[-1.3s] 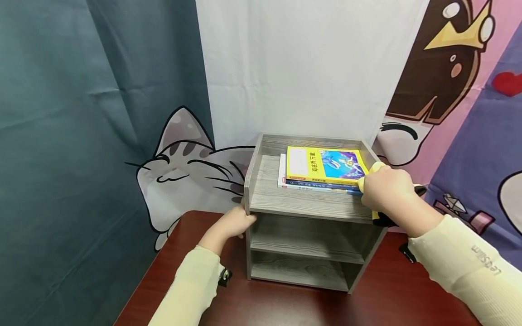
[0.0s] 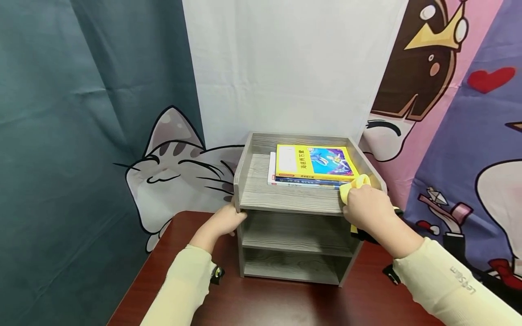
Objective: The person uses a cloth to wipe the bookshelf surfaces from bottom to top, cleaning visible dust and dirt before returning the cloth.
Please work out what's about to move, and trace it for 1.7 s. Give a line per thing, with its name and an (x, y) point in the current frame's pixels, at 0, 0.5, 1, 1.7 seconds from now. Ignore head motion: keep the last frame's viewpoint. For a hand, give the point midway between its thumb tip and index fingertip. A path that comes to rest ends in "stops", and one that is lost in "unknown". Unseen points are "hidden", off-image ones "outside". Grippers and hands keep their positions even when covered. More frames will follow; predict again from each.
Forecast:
yellow cloth with black trim: (354, 199) (358, 206) (416, 196) hidden
right hand: (355, 209) (357, 186) (418, 175) unknown

